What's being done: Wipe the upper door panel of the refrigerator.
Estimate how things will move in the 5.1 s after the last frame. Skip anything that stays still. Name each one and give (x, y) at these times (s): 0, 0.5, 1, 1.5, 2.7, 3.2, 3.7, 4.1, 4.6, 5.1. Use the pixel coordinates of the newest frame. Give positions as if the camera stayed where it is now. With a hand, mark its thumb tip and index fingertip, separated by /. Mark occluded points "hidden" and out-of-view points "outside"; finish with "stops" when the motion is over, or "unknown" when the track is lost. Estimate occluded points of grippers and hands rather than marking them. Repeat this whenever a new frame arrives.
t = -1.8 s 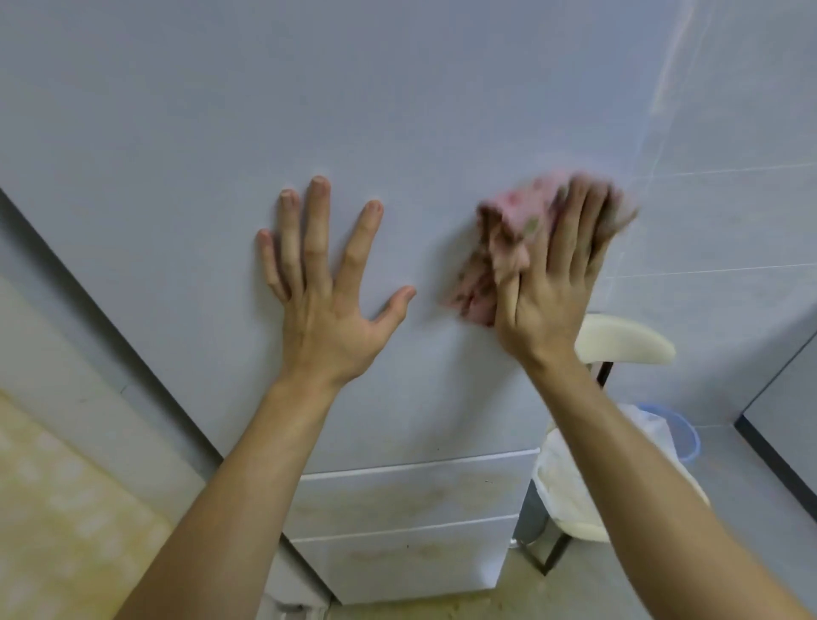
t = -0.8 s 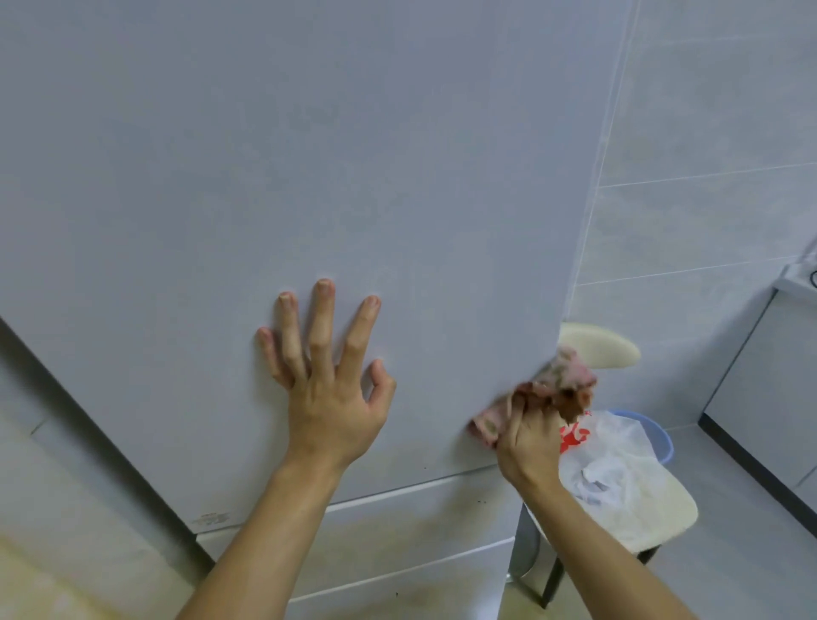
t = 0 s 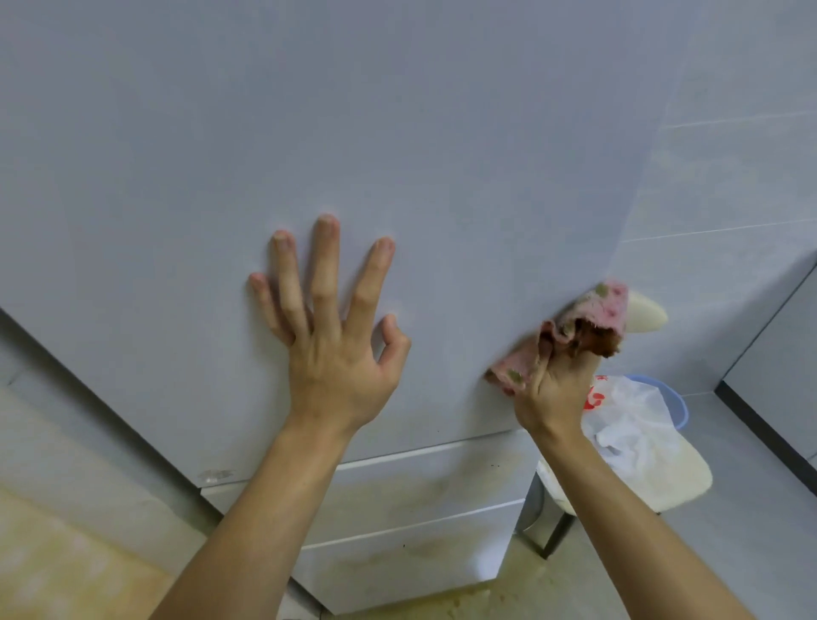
pink floral cleaning cloth: (568, 335) (535, 301) (491, 359) (523, 355) (477, 395) (446, 403) (443, 363) (418, 390) (384, 428) (365, 374)
left hand: (380, 303)/(372, 238) (349, 359)/(331, 316) (356, 402)/(339, 361) (352, 405)/(336, 360) (382, 411)/(345, 369) (383, 412)/(348, 369) (332, 422)/(302, 382) (320, 426)/(287, 387) stops
right hand: (549, 332)/(563, 317) (514, 321)/(545, 282) (488, 371)/(511, 334) (502, 369)/(561, 318) (473, 398)/(499, 376) (447, 411)/(462, 379) (437, 375)/(466, 336) (415, 397)/(432, 364) (383, 436)/(388, 402) (360, 383)/(376, 352)

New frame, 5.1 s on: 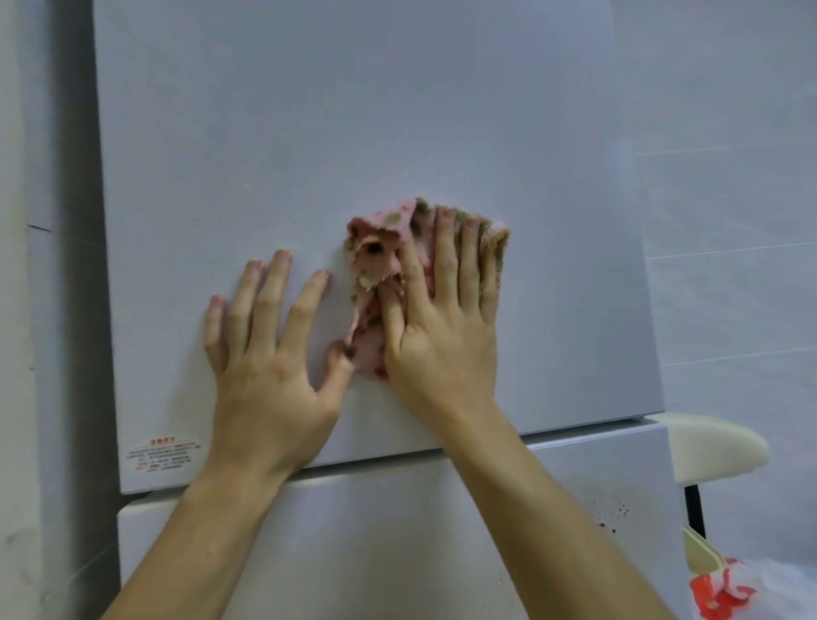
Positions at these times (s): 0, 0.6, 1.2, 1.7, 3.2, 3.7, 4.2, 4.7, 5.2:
pink floral cleaning cloth: (402, 266) (389, 222) (343, 338) (283, 391) (165, 386) (122, 370) (187, 348) (459, 321) (570, 344)
left hand: (335, 347)/(314, 270) (312, 342)/(296, 269) (241, 358)/(234, 286) (202, 374)/(197, 299) (57, 383)/(39, 308) (19, 378)/(18, 309) (129, 375)/(111, 307) (200, 365)/(183, 307) (158, 385)/(135, 322)
right hand: (395, 279)/(416, 225) (382, 231)/(408, 178) (344, 345)/(356, 287) (284, 409)/(294, 344) (157, 409)/(150, 341) (111, 396)/(110, 325) (190, 350)/(190, 290) (465, 321)/(489, 268) (566, 357)/(626, 332)

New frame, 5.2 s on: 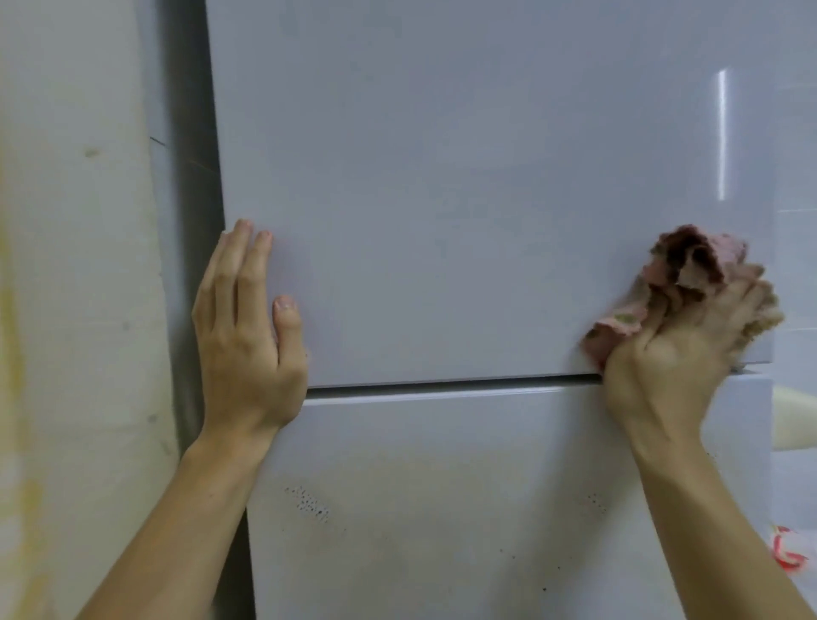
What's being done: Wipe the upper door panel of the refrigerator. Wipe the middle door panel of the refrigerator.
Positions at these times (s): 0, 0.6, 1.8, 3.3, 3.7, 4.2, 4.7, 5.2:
pink floral cleaning cloth: (679, 284) (264, 321) (343, 336) (317, 366) (292, 378) (557, 401) (636, 398) (468, 599)
left hand: (275, 295)/(253, 235) (206, 317)/(195, 252) (177, 311)/(141, 249) (256, 340)/(241, 277) (233, 363)/(225, 300) (330, 377)/(312, 316) (390, 406)/(376, 346) outside/(500, 600)
right hand: (675, 296)/(748, 273) (297, 346)/(279, 280) (388, 363)/(365, 308) (346, 402)/(330, 336) (296, 402)/(289, 386) (579, 382)/(564, 369) (677, 430)/(649, 381) (489, 558)/(468, 522)

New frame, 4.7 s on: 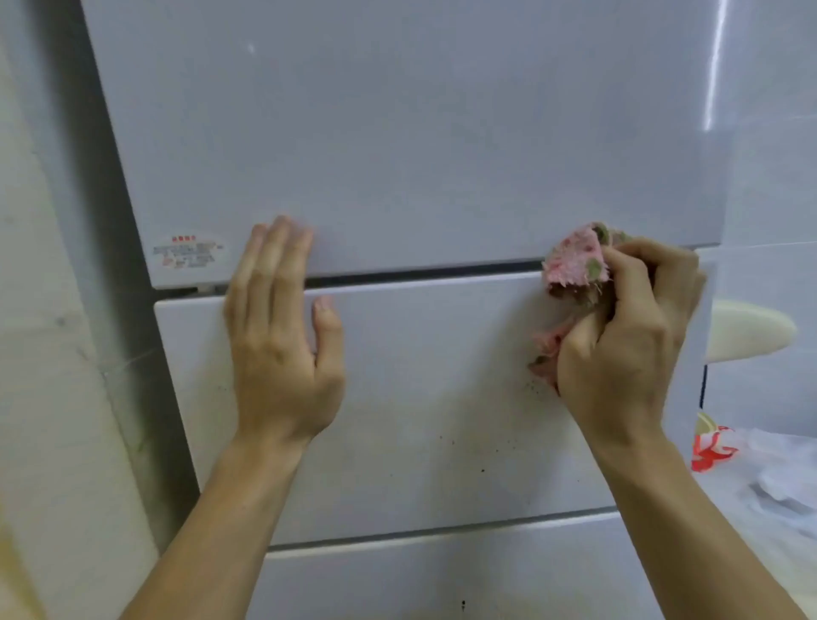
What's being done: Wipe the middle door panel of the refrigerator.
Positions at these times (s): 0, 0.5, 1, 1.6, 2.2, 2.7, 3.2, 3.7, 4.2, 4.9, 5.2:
pink floral cleaning cloth: (577, 281) (385, 466) (414, 544) outside outside (347, 567) (353, 553) (364, 564) outside (317, 606) (337, 611)
left hand: (314, 294)/(297, 230) (397, 484)/(416, 464) (381, 518)/(408, 511) (309, 471)/(372, 472) (275, 484)/(324, 525) (208, 489)/(218, 488) (192, 483)/(221, 480) (217, 510)/(226, 519) outside/(400, 572) (293, 493)/(299, 522) (288, 502)/(278, 496)
right hand: (614, 310)/(591, 263) (409, 429)/(391, 400) (482, 360)/(465, 382) (465, 458)/(474, 506) (446, 495)/(446, 518) (459, 497)/(469, 442) (488, 477)/(459, 460) (500, 507)/(509, 513) (412, 503)/(407, 476) (423, 526)/outside (372, 561)/(371, 541)

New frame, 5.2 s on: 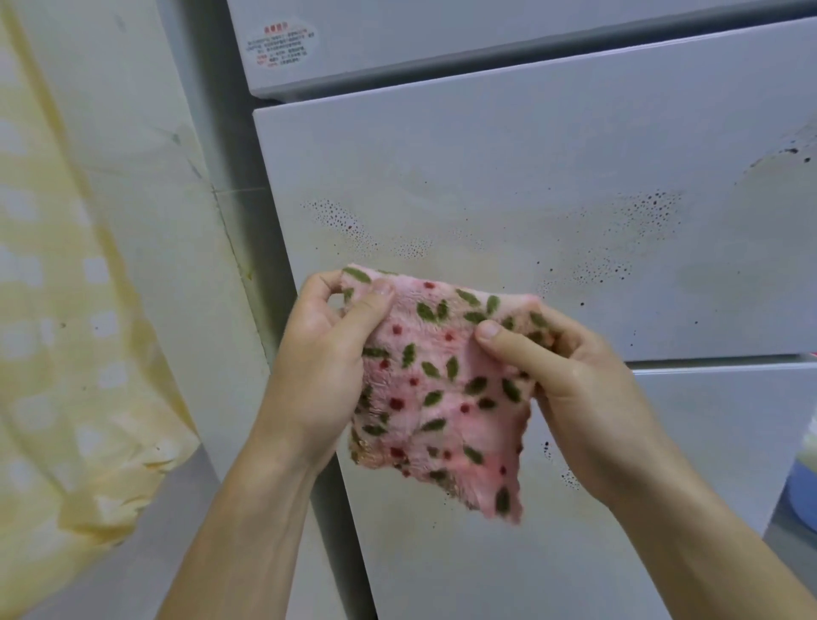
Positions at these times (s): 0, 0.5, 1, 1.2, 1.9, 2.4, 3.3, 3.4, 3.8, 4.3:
pink floral cleaning cloth: (437, 384) (400, 389) (375, 297) (367, 290) (357, 300) (325, 145) (405, 269) (421, 312) (396, 156) (410, 300)
left hand: (389, 281)/(378, 284) (350, 326)/(362, 294) (307, 261)/(277, 238) (241, 261)/(222, 224) (212, 243)/(200, 193) (223, 241)/(194, 191) (274, 233)/(255, 187) (285, 237)/(260, 189) (289, 239)/(260, 188) (302, 246)/(289, 186)
right hand: (473, 338)/(467, 336) (449, 332)/(452, 313) (328, 324)/(319, 273) (324, 312)/(319, 253) (308, 332)/(303, 298) (268, 190)/(260, 132) (354, 299)/(358, 239) (368, 341)/(373, 287) (330, 191)/(345, 114) (392, 335)/(372, 308)

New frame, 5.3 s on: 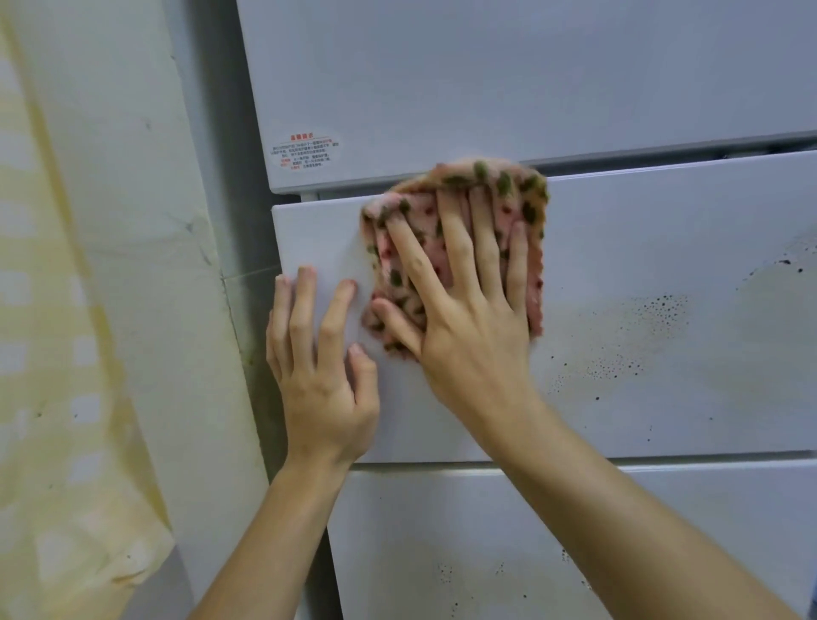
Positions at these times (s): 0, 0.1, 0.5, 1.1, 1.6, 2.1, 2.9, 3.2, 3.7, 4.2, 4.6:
pink floral cleaning cloth: (453, 249) (440, 227) (486, 417) (487, 302) (529, 282) (535, 412) (594, 401) (629, 230) (655, 402) (684, 262) (709, 339)
left hand: (349, 340)/(342, 283) (348, 342)/(340, 281) (347, 339)/(341, 282) (365, 332)/(356, 270) (389, 337)/(375, 273) (402, 338)/(395, 276) (465, 351)/(449, 291) (467, 352)/(450, 290) (510, 343)/(501, 281) (508, 345)/(503, 281) (557, 352)/(557, 286)
right hand: (386, 283)/(409, 213) (378, 258)/(397, 191) (447, 449)/(448, 414) (441, 327)/(456, 289) (464, 305)/(492, 241) (480, 441)/(495, 385) (537, 429)/(566, 388) (560, 254)/(602, 191) (605, 417)/(627, 392) (629, 282)/(659, 238) (637, 349)/(677, 289)

